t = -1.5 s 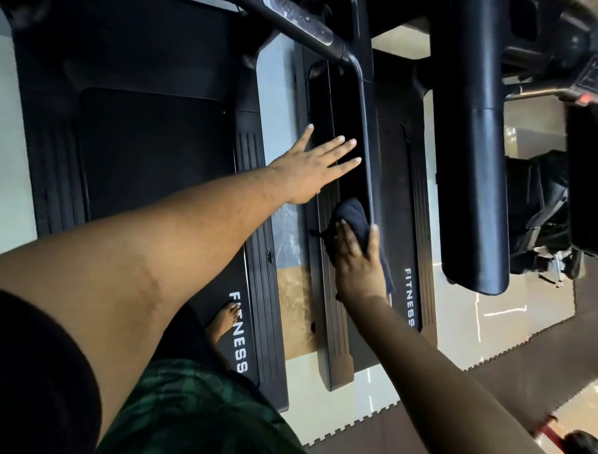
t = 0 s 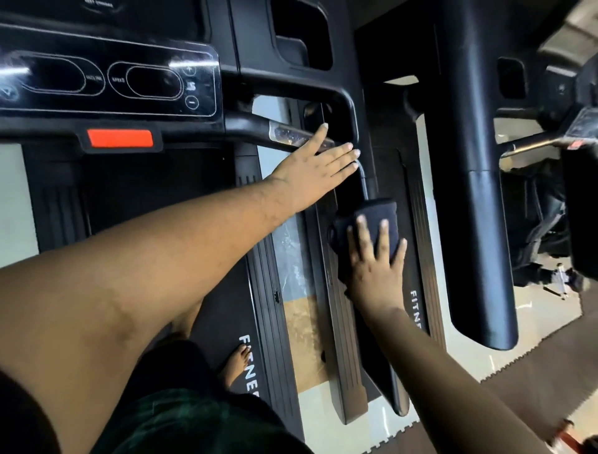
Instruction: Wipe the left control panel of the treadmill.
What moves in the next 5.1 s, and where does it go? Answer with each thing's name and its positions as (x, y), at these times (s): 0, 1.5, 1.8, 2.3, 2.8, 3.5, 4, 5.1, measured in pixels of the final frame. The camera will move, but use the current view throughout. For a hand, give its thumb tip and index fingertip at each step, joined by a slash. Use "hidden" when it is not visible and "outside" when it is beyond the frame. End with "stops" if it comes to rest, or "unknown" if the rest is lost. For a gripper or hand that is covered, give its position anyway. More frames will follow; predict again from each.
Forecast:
dark grey and purple cleaning cloth: (366, 234) (357, 218) (369, 257) (371, 268) (380, 289) (377, 321) (388, 378) (294, 299)
left hand: (311, 178)/(357, 161) (327, 181)/(358, 158) (321, 179)/(357, 156) (316, 200)/(364, 188) (317, 224)/(372, 215) (321, 282)/(380, 271) (363, 375)/(372, 326) (298, 289)/(282, 270)
right hand: (350, 281)/(356, 229) (334, 256)/(328, 217) (353, 283)/(346, 254) (361, 308)/(359, 266) (370, 328)/(369, 287) (343, 342)/(341, 308) (383, 431)/(380, 385) (334, 284)/(347, 267)

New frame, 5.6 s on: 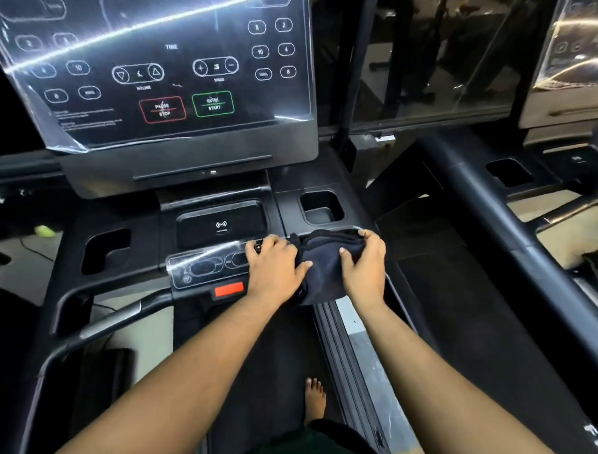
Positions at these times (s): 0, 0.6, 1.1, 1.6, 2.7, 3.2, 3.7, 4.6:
dark grey and purple cleaning cloth: (324, 265) (321, 260) (320, 263) (316, 274) (351, 264) (355, 264) (344, 267) (333, 190)
left hand: (309, 261)/(293, 259) (287, 279)/(283, 237) (280, 285)/(286, 235) (280, 286)/(286, 235) (284, 284)/(285, 235) (303, 275)/(286, 239) (339, 266)/(326, 263) (319, 218)/(287, 194)
right hand: (345, 253)/(359, 234) (290, 298)/(300, 257) (293, 276)/(298, 261) (300, 283)/(305, 263) (331, 284)/(333, 261) (329, 297)/(336, 258) (355, 269)/(358, 257) (315, 194)/(333, 171)

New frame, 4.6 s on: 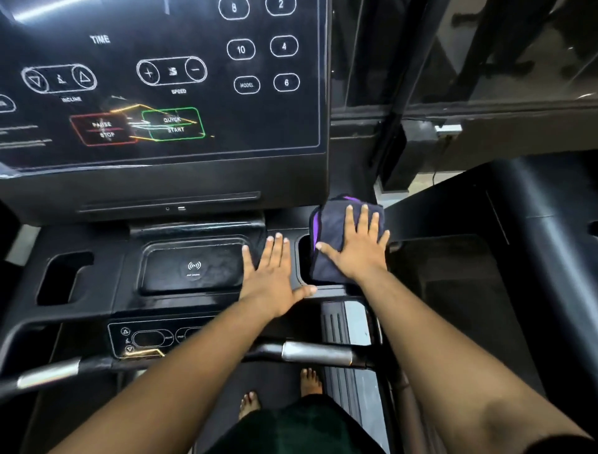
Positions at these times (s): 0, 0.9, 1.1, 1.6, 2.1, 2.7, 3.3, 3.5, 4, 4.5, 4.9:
dark grey and purple cleaning cloth: (346, 236) (334, 269) (329, 277) (315, 282) (317, 283) (328, 253) (338, 279) (327, 294) (228, 384) (113, 414) (49, 412)
left hand: (315, 282)/(282, 236) (290, 312)/(274, 240) (283, 316)/(275, 241) (275, 314)/(275, 241) (276, 317)/(275, 241) (276, 316)/(275, 241) (280, 317)/(275, 240) (302, 329)/(285, 247) (217, 385)/(223, 366) (89, 417)/(103, 382) (16, 408)/(23, 391)
right hand: (319, 240)/(352, 207) (312, 278)/(325, 246) (297, 281)/(311, 257) (285, 274)/(310, 268) (286, 286)/(315, 274) (314, 251)/(336, 223) (348, 286)/(353, 256) (335, 297)/(343, 277) (218, 398)/(243, 331) (112, 402)/(143, 348) (63, 397)/(64, 353)

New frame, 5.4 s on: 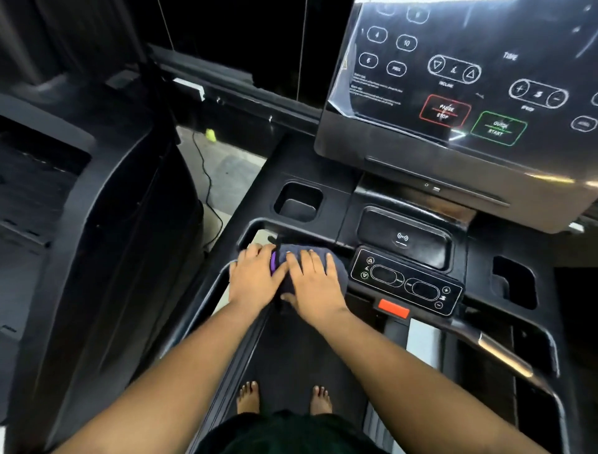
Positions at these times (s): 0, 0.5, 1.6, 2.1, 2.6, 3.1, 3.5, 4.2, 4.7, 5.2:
dark grey and purple cleaning cloth: (306, 267) (279, 265) (284, 262) (301, 269) (299, 267) (295, 269) (275, 261) (279, 258) (322, 205) (296, 183)
left hand: (286, 263)/(271, 248) (247, 296)/(235, 242) (239, 291)/(231, 239) (239, 292)/(233, 240) (240, 293)/(234, 240) (239, 292)/(234, 240) (248, 296)/(231, 239) (265, 239)/(259, 229) (276, 214)/(264, 194) (275, 213)/(254, 187)
right hand: (286, 299)/(294, 255) (261, 284)/(266, 255) (269, 295)/(271, 258) (286, 301)/(292, 263) (284, 289)/(304, 259) (278, 284)/(301, 261) (257, 278)/(270, 247) (290, 254)/(292, 236) (282, 220)/(313, 188) (288, 189)/(294, 166)

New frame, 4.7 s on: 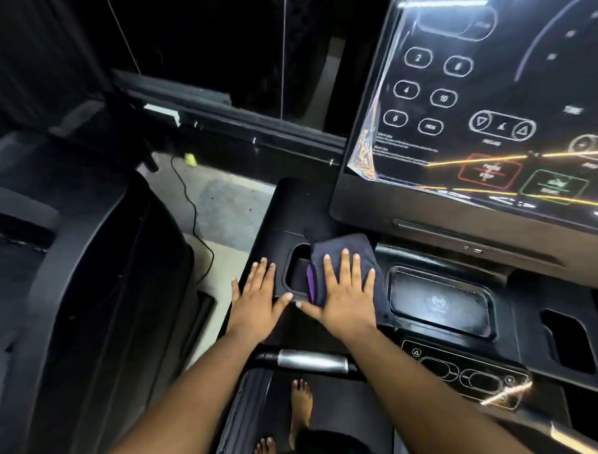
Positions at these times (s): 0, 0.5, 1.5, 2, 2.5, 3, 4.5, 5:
dark grey and purple cleaning cloth: (344, 276) (309, 249) (290, 279) (327, 282) (317, 284) (318, 286) (326, 283) (247, 349)
left hand: (290, 291)/(271, 263) (290, 293)/(260, 259) (293, 335)/(252, 279) (302, 328)/(268, 269) (301, 328)/(268, 268) (300, 328)/(267, 268) (282, 335)/(249, 288) outside/(175, 424)
right hand: (300, 301)/(330, 254) (301, 259)/(303, 225) (277, 294)/(286, 262) (296, 304)/(309, 275) (276, 303)/(311, 296) (303, 320)/(320, 276) (321, 284)/(322, 270) (213, 370)/(229, 321)

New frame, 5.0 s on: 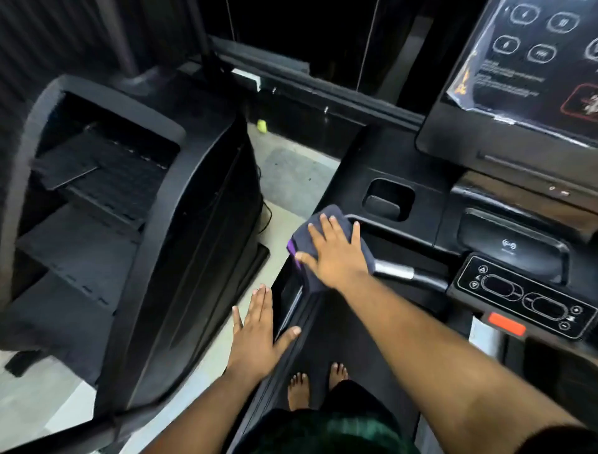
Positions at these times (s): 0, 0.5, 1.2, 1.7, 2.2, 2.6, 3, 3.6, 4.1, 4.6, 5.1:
dark grey and purple cleaning cloth: (327, 245) (298, 286) (305, 303) (296, 315) (288, 340) (285, 346) (275, 367) (245, 435) (232, 452) outside outside
left hand: (297, 326)/(266, 287) (280, 352)/(263, 316) (275, 351)/(267, 318) (271, 393)/(260, 343) (268, 396)/(256, 346) (262, 394)/(253, 345) (253, 391)/(255, 348) (253, 394)/(255, 347) (240, 412)/(251, 356) outside outside
right hand: (300, 252)/(313, 223) (287, 294)/(308, 266) (303, 293)/(313, 278) (296, 308)/(313, 291) (284, 336)/(293, 319) (282, 350)/(293, 329) (266, 373)/(279, 347) (237, 434)/(254, 396) (227, 443)/(251, 406) outside outside

